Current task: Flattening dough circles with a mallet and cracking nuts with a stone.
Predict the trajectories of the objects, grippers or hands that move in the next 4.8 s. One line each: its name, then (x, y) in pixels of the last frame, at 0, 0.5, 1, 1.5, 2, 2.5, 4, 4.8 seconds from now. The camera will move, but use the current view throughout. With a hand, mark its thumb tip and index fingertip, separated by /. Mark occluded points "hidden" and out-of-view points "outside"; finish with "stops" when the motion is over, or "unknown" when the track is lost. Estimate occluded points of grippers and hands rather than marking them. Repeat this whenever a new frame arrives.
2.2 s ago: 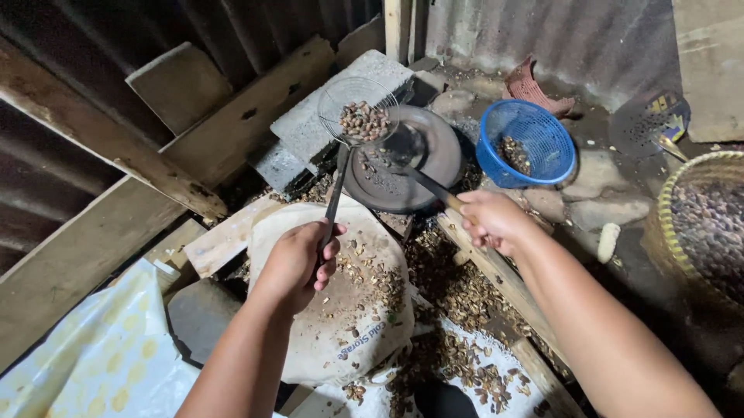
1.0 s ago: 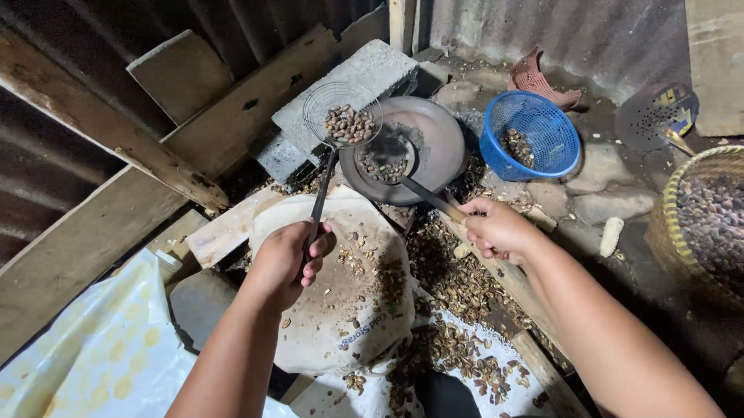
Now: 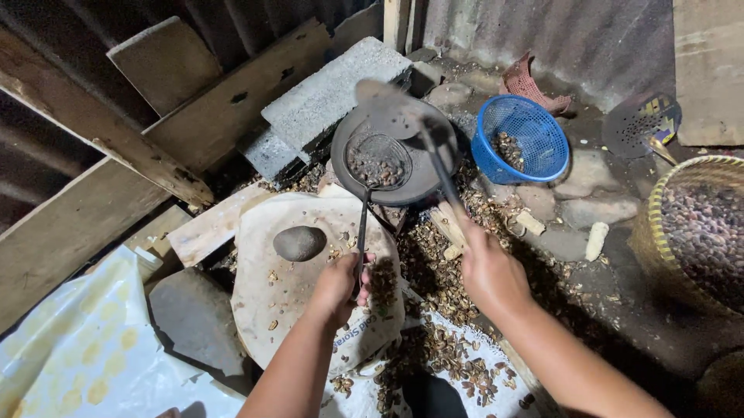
long-handled wire strainer: (369, 189) (352, 194) (368, 196) (384, 182) (385, 180) (385, 170) (371, 182) (371, 182)
perforated metal skimmer: (398, 116) (581, 199) (556, 212) stops
left hand: (356, 252)/(372, 259) (351, 287)/(359, 298) (336, 326)/(314, 293) (307, 309)/(279, 280) (306, 308)/(280, 280) (305, 306)/(279, 280) (395, 355)/(386, 310) (301, 272)/(314, 253)
right hand: (473, 252)/(470, 222) (564, 333)/(586, 316) (360, 264)/(375, 249) (449, 245)/(444, 230) (451, 236)/(446, 222) (451, 235)/(443, 219) (404, 165)/(406, 166) (369, 176)/(363, 174)

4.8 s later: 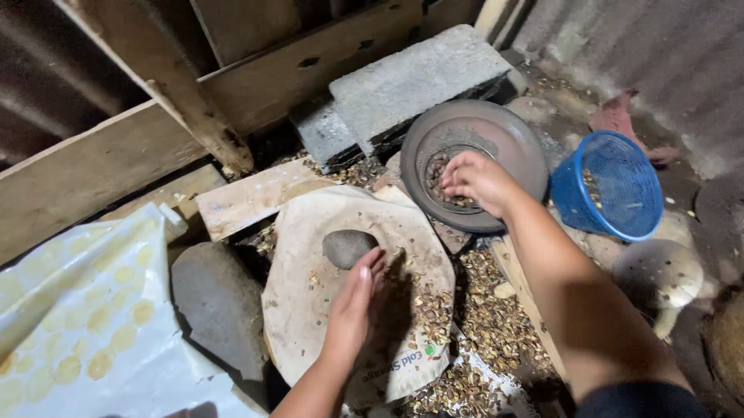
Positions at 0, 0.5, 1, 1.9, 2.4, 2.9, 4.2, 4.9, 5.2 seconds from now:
small round gray stone: (350, 248) (365, 252) (403, 269) (375, 285) (365, 261) (352, 279) (361, 279) (352, 270) (363, 271)
left hand: (366, 273)/(379, 251) (370, 272)/(367, 268) (373, 277)/(369, 270) (377, 275)/(368, 269) (370, 280)/(360, 269) (361, 282)/(356, 269) (357, 276)/(351, 274) (347, 292)/(342, 278) (350, 285)/(346, 280)
right hand: (451, 176)/(443, 172) (383, 271)/(369, 231) (415, 276)/(420, 243) (393, 290)/(386, 261) (377, 267)/(376, 239) (382, 284)/(365, 261) (371, 288)/(367, 261) (363, 283)/(357, 254) (371, 276)/(364, 250)

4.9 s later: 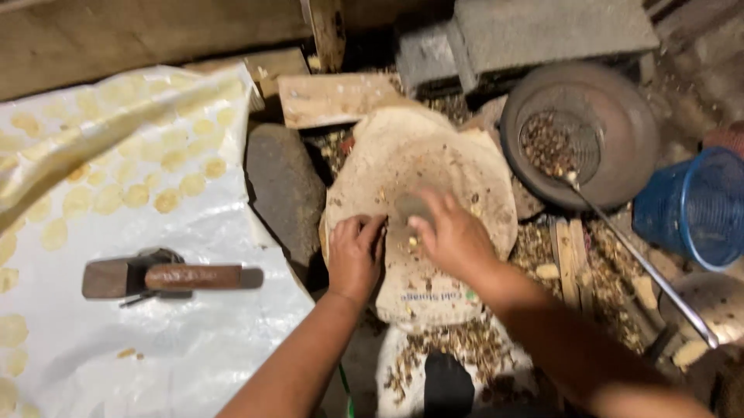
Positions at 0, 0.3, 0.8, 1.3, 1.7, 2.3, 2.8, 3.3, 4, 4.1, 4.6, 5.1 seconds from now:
small round gray stone: (414, 209) (416, 215) (401, 223) (409, 227) (396, 217) (395, 217) (388, 207) (431, 180) (443, 174) stops
handful of pale shelled kernels: hidden hidden hidden hidden hidden hidden hidden (419, 245) (419, 245) (419, 245) (431, 246) (399, 255)
left hand: (385, 233)/(385, 218) (388, 228)/(386, 222) (380, 232)/(380, 219) (385, 233)/(377, 225) (374, 246)/(378, 232) (375, 232)/(362, 200) (387, 247)/(357, 209) (383, 253)/(354, 213) (348, 224)/(362, 228) (388, 242)/(386, 239) (385, 242)/(394, 240) (390, 237)/(403, 238)
right hand: (411, 227)/(410, 199) (415, 225)/(414, 198) (405, 236)/(398, 208) (409, 241)/(403, 213) (399, 233)/(390, 205) (398, 235)/(392, 204) (386, 221)/(380, 192) (426, 202)/(406, 172) (441, 227)/(441, 221) (447, 233)/(449, 228) (432, 247)/(432, 238) (448, 238)/(441, 233)

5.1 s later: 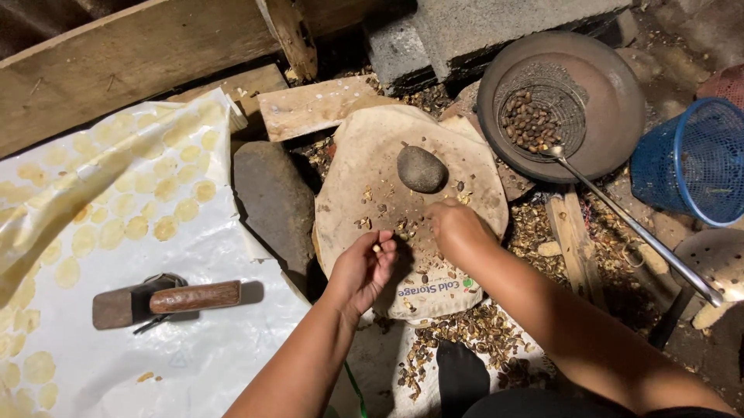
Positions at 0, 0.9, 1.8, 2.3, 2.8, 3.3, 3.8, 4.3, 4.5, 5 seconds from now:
iron mallet with wooden handle: (157, 302) (157, 302) (165, 269) (87, 161) (200, 179) (84, 151) (188, 199) (176, 219) (149, 205) (165, 232)
left hand: (374, 232)/(387, 231) (375, 235)/(397, 224) (135, 258)/(143, 246) (226, 203)/(221, 200) (174, 236)/(173, 228) (218, 211)/(190, 189) (172, 238)/(165, 236) (169, 247)/(165, 240) (160, 250)/(161, 238) (147, 257)/(136, 238)
right hand: (433, 226)/(426, 222) (421, 226)/(417, 216) (184, 293)/(204, 276) (140, 181)/(158, 206) (213, 202)/(247, 182) (134, 178)/(163, 177) (204, 216)/(238, 204) (195, 243)/(224, 222) (171, 224)/(210, 211) (184, 247)/(219, 223)

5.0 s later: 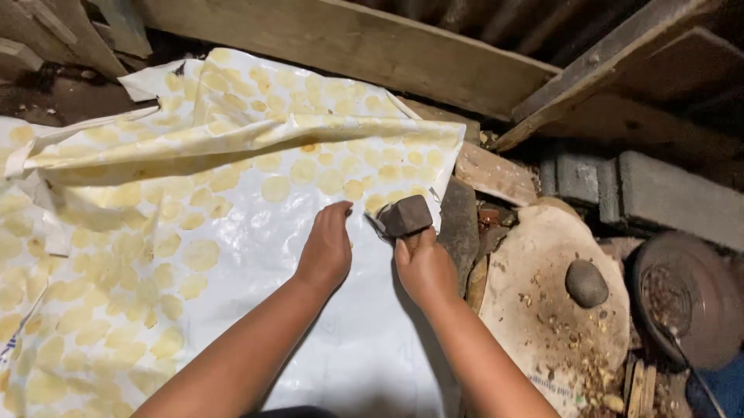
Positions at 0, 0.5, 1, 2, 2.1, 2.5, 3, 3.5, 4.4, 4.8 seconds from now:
iron mallet with wooden handle: (407, 219) (412, 196) (426, 182) (425, 181) (462, 185) (381, 198) (383, 190) (386, 191) (425, 216) (456, 226)
left hand: (356, 223)/(358, 202) (360, 249)/(363, 242) (360, 222)/(360, 190) (357, 228)/(352, 192) (358, 227)/(351, 189) (320, 227)/(322, 204) (321, 228)/(325, 208) (315, 226)/(325, 203) (312, 230)/(315, 204) (343, 229)/(364, 194)
right hand: (403, 239)/(430, 235) (401, 225)/(423, 229) (411, 211)/(436, 210) (406, 213)/(422, 218) (427, 215)/(432, 237) (376, 224)/(399, 226) (382, 214)/(403, 216) (383, 219)/(406, 215) (415, 235)/(435, 238) (654, 320)/(663, 317)

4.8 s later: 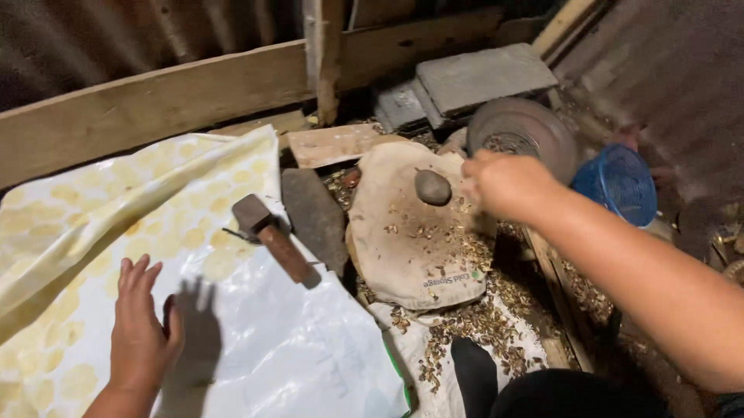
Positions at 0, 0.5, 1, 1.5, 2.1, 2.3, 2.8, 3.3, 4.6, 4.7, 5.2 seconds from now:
small round gray stone: (432, 187) (432, 187) (432, 187) (444, 181) (472, 212) (462, 214) (459, 207) (441, 220) (448, 220) (447, 215) (436, 222)
left hand: (178, 303)/(167, 267) (459, 272)/(454, 236) (477, 239)/(463, 215) (409, 196)/(427, 194) (435, 226)/(432, 219) (440, 227)/(434, 221) (428, 222)/(425, 217) (424, 226)/(423, 215) (422, 228)/(418, 218) stops
right hand: (465, 187)/(476, 177) (543, 141)/(537, 140) (490, 143)/(493, 145) (450, 180)/(442, 164) (471, 215)/(467, 196) (462, 218)/(458, 197) (456, 205)/(456, 180) (447, 224)/(441, 202) (449, 222)/(448, 205) (449, 222)/(448, 205) (442, 227)/(434, 206)

